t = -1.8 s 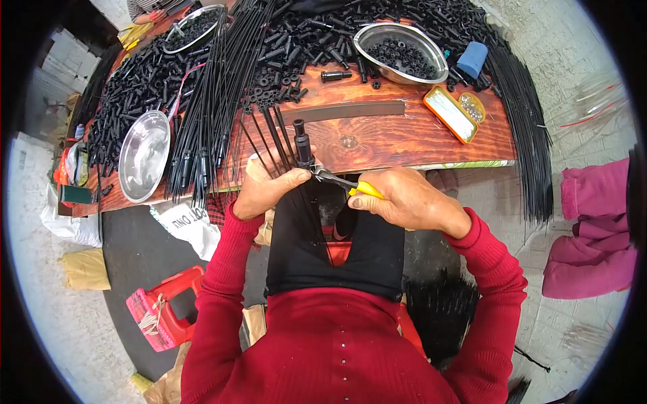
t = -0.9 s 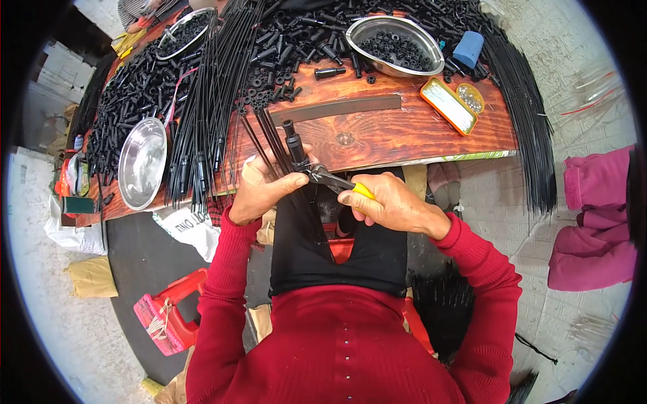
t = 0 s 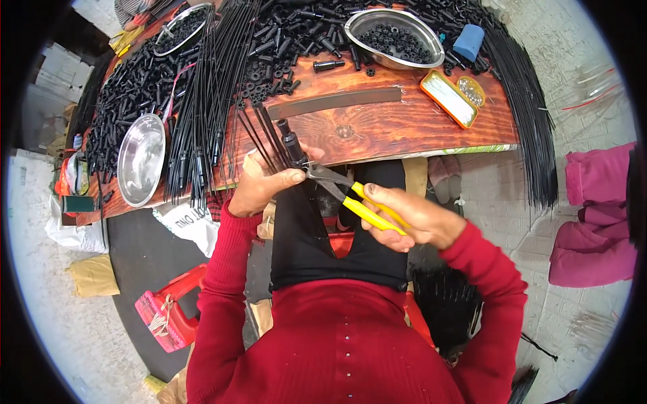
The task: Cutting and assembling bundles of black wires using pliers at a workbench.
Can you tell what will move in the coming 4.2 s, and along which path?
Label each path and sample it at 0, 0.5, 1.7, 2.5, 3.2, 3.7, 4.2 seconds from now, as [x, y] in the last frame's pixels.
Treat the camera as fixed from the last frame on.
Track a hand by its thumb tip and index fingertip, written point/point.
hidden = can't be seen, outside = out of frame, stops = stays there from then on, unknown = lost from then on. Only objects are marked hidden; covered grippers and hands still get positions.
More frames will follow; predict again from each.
yellow-handled pliers: [355, 199] [360, 200] [335, 234] [369, 206] [374, 134] [370, 160] [358, 172]
bundle of black wire ribs with plastic hub: [294, 176] [297, 174] [284, 179] [272, 181] [280, 178] [284, 173] [285, 169]
left hand: [303, 175]/[303, 148] [307, 175]/[308, 148] [288, 172]/[287, 147] [277, 177]/[279, 152] [281, 170]/[285, 146] [286, 166]/[288, 143] [294, 162]/[294, 138]
right hand: [371, 179]/[366, 228] [379, 185]/[377, 229] [328, 211]/[328, 206] [399, 216]/[395, 219] [397, 135]/[389, 147] [384, 162]/[372, 169] [371, 197]/[360, 184]

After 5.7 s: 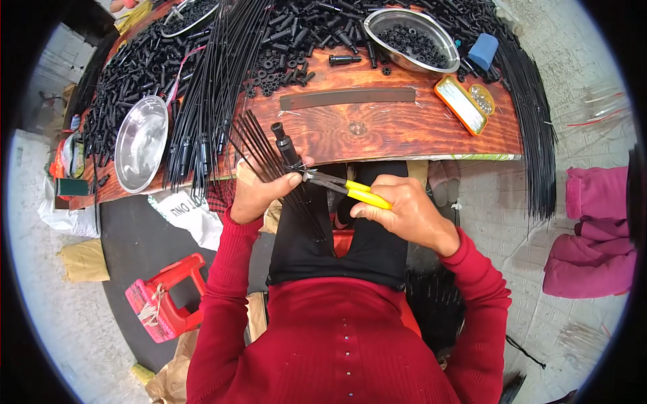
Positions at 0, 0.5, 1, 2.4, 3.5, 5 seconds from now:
yellow-handled pliers: [348, 188] [361, 201] [372, 205] [366, 197] [361, 208] [362, 192]
bundle of black wire ribs with plastic hub: [288, 182] [297, 183] [310, 182] [304, 176] [297, 182] [304, 173]
left hand: [299, 178]/[293, 149] [310, 185]/[309, 155] [321, 186]/[321, 155] [312, 177]/[315, 146] [304, 185]/[309, 152] [308, 170]/[312, 143]
right hand: [356, 218]/[367, 205] [369, 236]/[376, 211] [389, 222]/[373, 230] [379, 206]/[363, 211] [372, 211]/[357, 223] [375, 205]/[375, 210]

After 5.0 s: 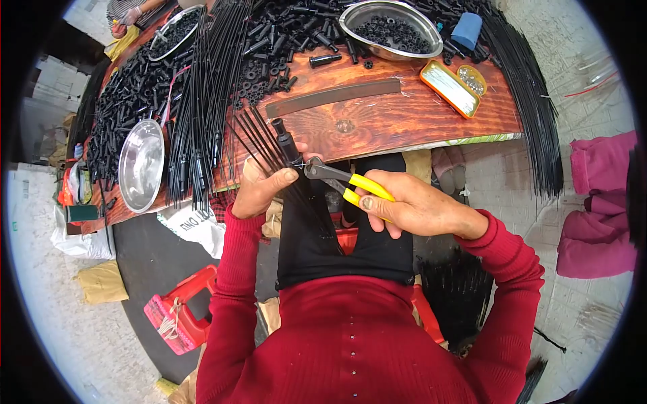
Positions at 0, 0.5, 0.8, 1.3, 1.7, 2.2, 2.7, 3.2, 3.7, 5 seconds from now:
yellow-handled pliers: [352, 189] [357, 188] [353, 181] [340, 183] [365, 154] [373, 122] stops
bundle of black wire ribs with plastic hub: [294, 177] [296, 177] [297, 176] [289, 172] [285, 171] [278, 171] [285, 172] [296, 169] [308, 167] [315, 169]
left hand: [296, 173]/[300, 145] [303, 175]/[306, 147] [306, 175]/[307, 146] [295, 166]/[296, 143] [290, 166]/[293, 144] [282, 168]/[286, 138] [297, 166]/[291, 147] [310, 158]/[301, 144] [302, 158]/[307, 140] [313, 165]/[314, 145]
right hand: [365, 201]/[367, 206] [367, 196]/[373, 205] [363, 190]/[371, 199] [353, 198]/[361, 197] [372, 164]/[366, 165] [380, 132]/[383, 109] [314, 182]/[317, 161] [305, 176]/[315, 152] [317, 171]/[327, 150] [332, 174]/[337, 163]

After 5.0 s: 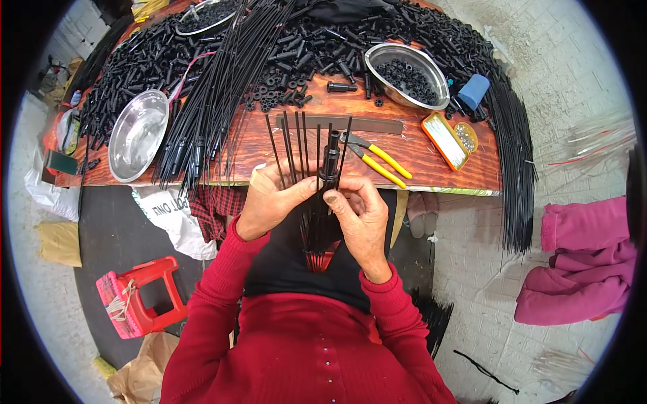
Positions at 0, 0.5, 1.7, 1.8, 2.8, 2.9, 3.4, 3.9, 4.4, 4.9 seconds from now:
bundle of black wire ribs with plastic hub: [315, 187] [317, 188] [314, 189] [313, 189] [311, 184] [311, 184] [313, 185] [312, 186] [307, 191] [305, 195]
left hand: [315, 182]/[319, 164] [312, 184]/[319, 170] [310, 189]/[315, 168] [309, 189]/[314, 168] [312, 183]/[314, 162] [312, 183]/[314, 162] [312, 183]/[315, 165] [310, 182]/[313, 167] [300, 185]/[304, 168] [294, 189]/[298, 172]
right hand: [330, 194]/[336, 186] [324, 195]/[337, 190] [323, 194]/[335, 192] [322, 194]/[334, 192] [325, 188]/[333, 186] [325, 188]/[334, 186] [325, 192]/[333, 190] [325, 193]/[331, 190] [315, 198]/[323, 190] [317, 198]/[325, 198]

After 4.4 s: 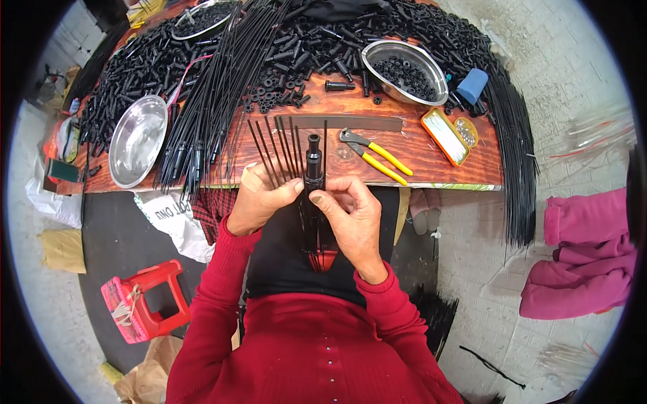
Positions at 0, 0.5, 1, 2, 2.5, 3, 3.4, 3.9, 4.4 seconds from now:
bundle of black wire ribs with plastic hub: [307, 191] [305, 195] [302, 185] [308, 185] [305, 190] [303, 196] [300, 202] [296, 202] [303, 209]
left hand: [300, 185]/[304, 168] [294, 189]/[298, 172] [300, 180]/[298, 162] [306, 181]/[305, 162] [304, 188]/[303, 168] [300, 194]/[299, 172] [293, 201]/[297, 177] [291, 204]/[287, 179] [300, 211]/[305, 175]
right hand: [315, 197]/[323, 190] [317, 198]/[326, 198] [321, 191]/[323, 177] [320, 193]/[321, 172] [318, 202]/[319, 179] [314, 209]/[316, 187] [309, 209]/[314, 194] [309, 209]/[308, 193] [317, 215]/[315, 199]

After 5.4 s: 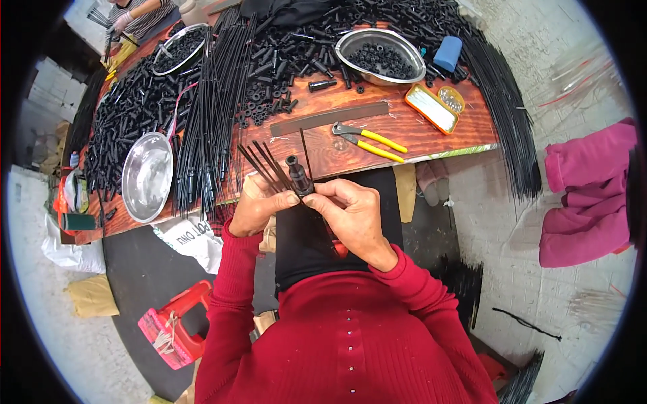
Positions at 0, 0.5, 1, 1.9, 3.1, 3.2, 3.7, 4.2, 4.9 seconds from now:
bundle of black wire ribs with plastic hub: [300, 195] [296, 195] [304, 189] [303, 177] [263, 188] [263, 192] [271, 197] [281, 192] [291, 190]
left hand: [297, 200]/[301, 177] [294, 200]/[296, 173] [301, 192]/[302, 166] [291, 174]/[287, 163] [247, 192]/[249, 172] [248, 198]/[248, 177] [254, 207]/[255, 182] [273, 207]/[275, 181] [280, 201]/[279, 183]
right hand: [312, 198]/[312, 191] [304, 203]/[311, 198] [311, 196]/[320, 193] [310, 181]/[317, 177] [283, 213]/[274, 195] [287, 217]/[275, 201] [295, 193]/[297, 174] [279, 182]/[283, 170] [295, 183]/[299, 171]

